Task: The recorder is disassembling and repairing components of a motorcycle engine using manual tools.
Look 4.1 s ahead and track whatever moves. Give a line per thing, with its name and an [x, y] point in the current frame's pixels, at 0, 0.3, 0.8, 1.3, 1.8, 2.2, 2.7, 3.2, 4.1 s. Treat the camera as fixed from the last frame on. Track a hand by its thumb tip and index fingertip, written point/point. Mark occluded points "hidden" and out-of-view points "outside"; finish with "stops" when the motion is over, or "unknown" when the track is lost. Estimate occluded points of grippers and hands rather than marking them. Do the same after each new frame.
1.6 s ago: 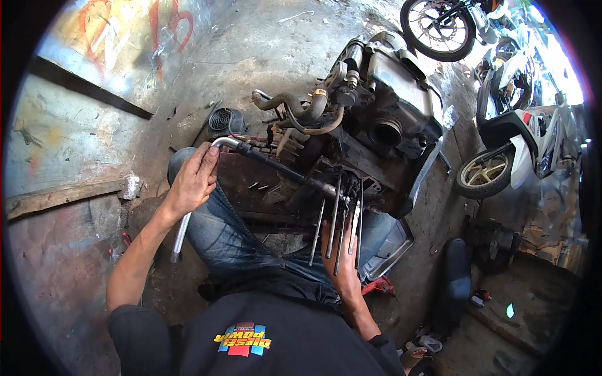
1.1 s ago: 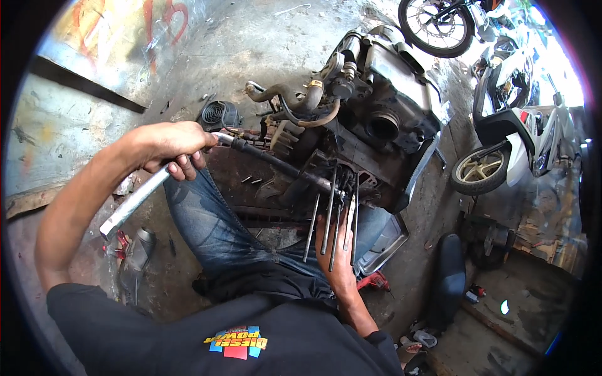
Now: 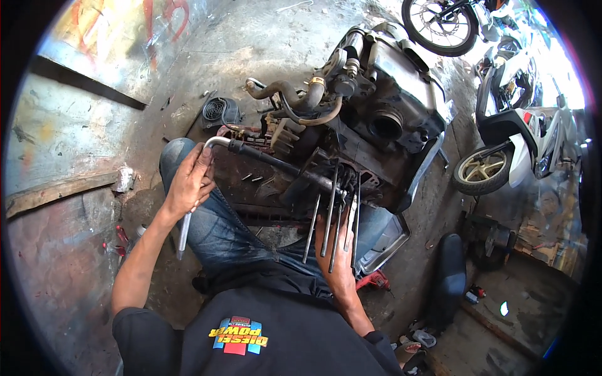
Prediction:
left hand: [205, 148]/[210, 163] [196, 149]/[204, 157] [197, 142]/[201, 162] [203, 135]/[202, 159] [206, 133]/[203, 156] [217, 137]/[206, 151] [217, 139]/[199, 172] [213, 147]/[216, 159] [206, 136]/[207, 162]

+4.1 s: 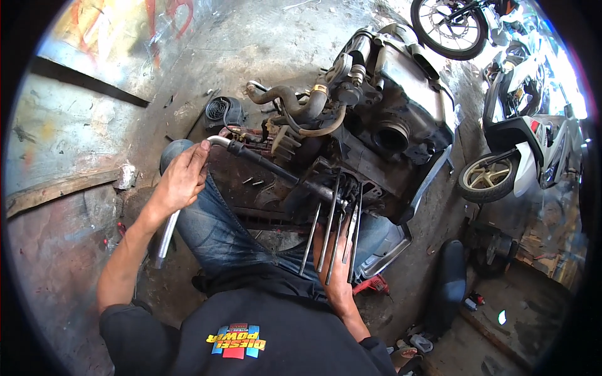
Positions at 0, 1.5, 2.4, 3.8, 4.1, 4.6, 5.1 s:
L-shaped socket wrench with black extension: [235, 149] [238, 153] [234, 148] [238, 155] [214, 151] [202, 155] [202, 157]
left hand: [205, 141]/[206, 166] [212, 152]/[216, 168] [203, 140]/[199, 169] [214, 163]/[218, 172] [181, 156]/[190, 174] [171, 165]/[186, 182] [166, 169]/[183, 183]
right hand: [322, 233]/[347, 215] [322, 231]/[343, 213] [324, 230]/[337, 217] [321, 234]/[347, 214] [320, 235]/[347, 215] [332, 231]/[353, 217] [361, 234]/[342, 229]

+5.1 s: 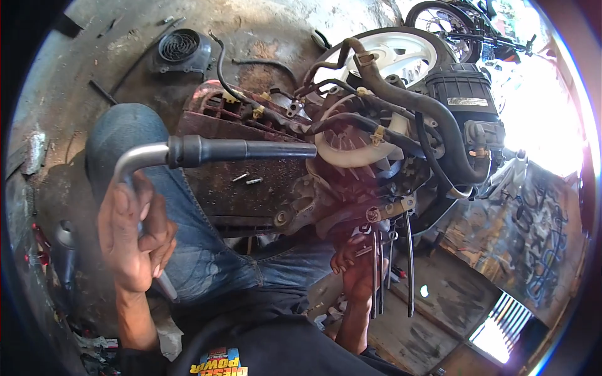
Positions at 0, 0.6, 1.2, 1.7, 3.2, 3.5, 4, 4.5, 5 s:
L-shaped socket wrench with black extension: [186, 151] [174, 141] [146, 132] [210, 156] [271, 169] [276, 158] [256, 144] [227, 138] [266, 152]
offset ring spanner: hidden hidden [358, 231] [358, 231] [350, 227] [348, 224] [338, 220] [348, 225] [349, 226]
left hand: [107, 185]/[145, 206] [99, 187]/[146, 191] [86, 175]/[116, 193] [137, 178]/[164, 217] [263, 202]/[213, 199] [288, 142]/[212, 179] [263, 173]/[197, 165] [188, 143]/[184, 168] [235, 148]/[204, 190]
right hand: [378, 250]/[348, 240] [365, 249]/[351, 240] [342, 259]/[357, 240] [346, 257]/[350, 250] [344, 241]/[335, 244] [336, 244]/[344, 224] [327, 246]/[330, 226] [337, 245]/[345, 227] [340, 244]/[337, 234]

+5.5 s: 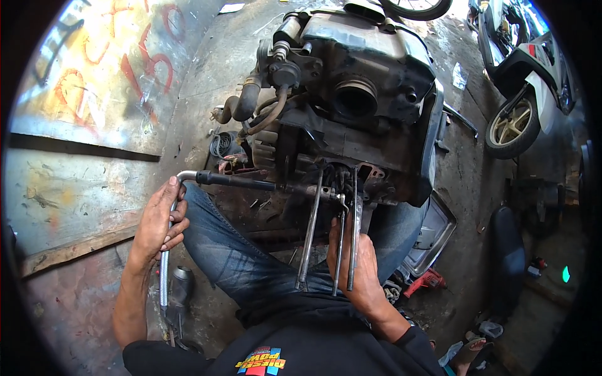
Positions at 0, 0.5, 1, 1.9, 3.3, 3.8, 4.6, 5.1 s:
L-shaped socket wrench with black extension: [203, 177] [212, 171] [219, 183] [197, 185] [214, 183] [216, 182] [215, 182] [209, 179]
left hand: [172, 177]/[182, 199] [193, 170]/[186, 194] [197, 193]/[201, 207] [167, 192]/[183, 210] [201, 188]/[188, 203] [205, 185]/[195, 201] [188, 188]/[200, 205] [179, 183]/[191, 201]
right hand: [335, 241]/[337, 220] [335, 231]/[337, 229] [337, 231]/[339, 235] [333, 233]/[339, 232] [328, 231]/[335, 237] stops

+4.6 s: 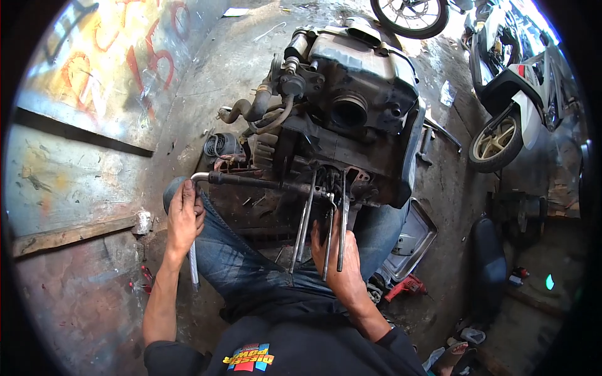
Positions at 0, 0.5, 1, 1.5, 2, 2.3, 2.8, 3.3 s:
L-shaped socket wrench with black extension: [214, 177] [209, 173] [204, 171] [212, 169] [218, 174] [218, 174] [217, 178] [218, 163]
left hand: [189, 181]/[198, 198] [180, 175]/[190, 193] [175, 166]/[183, 191] [183, 161]/[187, 187] [204, 178]/[189, 198] [210, 169]/[182, 196] [190, 217]/[183, 211] [168, 202]/[160, 195]

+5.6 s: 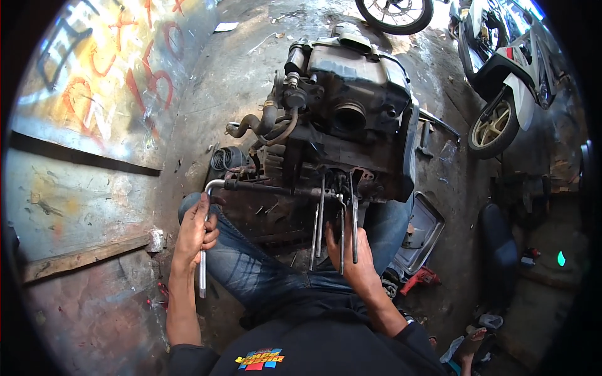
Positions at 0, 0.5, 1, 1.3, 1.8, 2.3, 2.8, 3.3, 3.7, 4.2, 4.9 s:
left hand: [202, 194]/[221, 206] [196, 193]/[210, 208] [205, 196]/[215, 212] [214, 193]/[207, 215] [208, 190]/[203, 213] [206, 182]/[202, 207] [209, 173]/[191, 206] [201, 198]/[198, 211] [209, 189]/[195, 196] [214, 204]/[203, 207] [220, 197]/[215, 205]
right hand: [332, 231]/[332, 229] [329, 233]/[334, 230] [330, 248]/[326, 227] [328, 232]/[334, 230] [326, 228]/[329, 231] [326, 227]/[332, 229] [327, 227]/[332, 229] [325, 228]/[332, 224] [326, 232]/[328, 217] [331, 227]/[335, 225] [331, 237]/[328, 220]

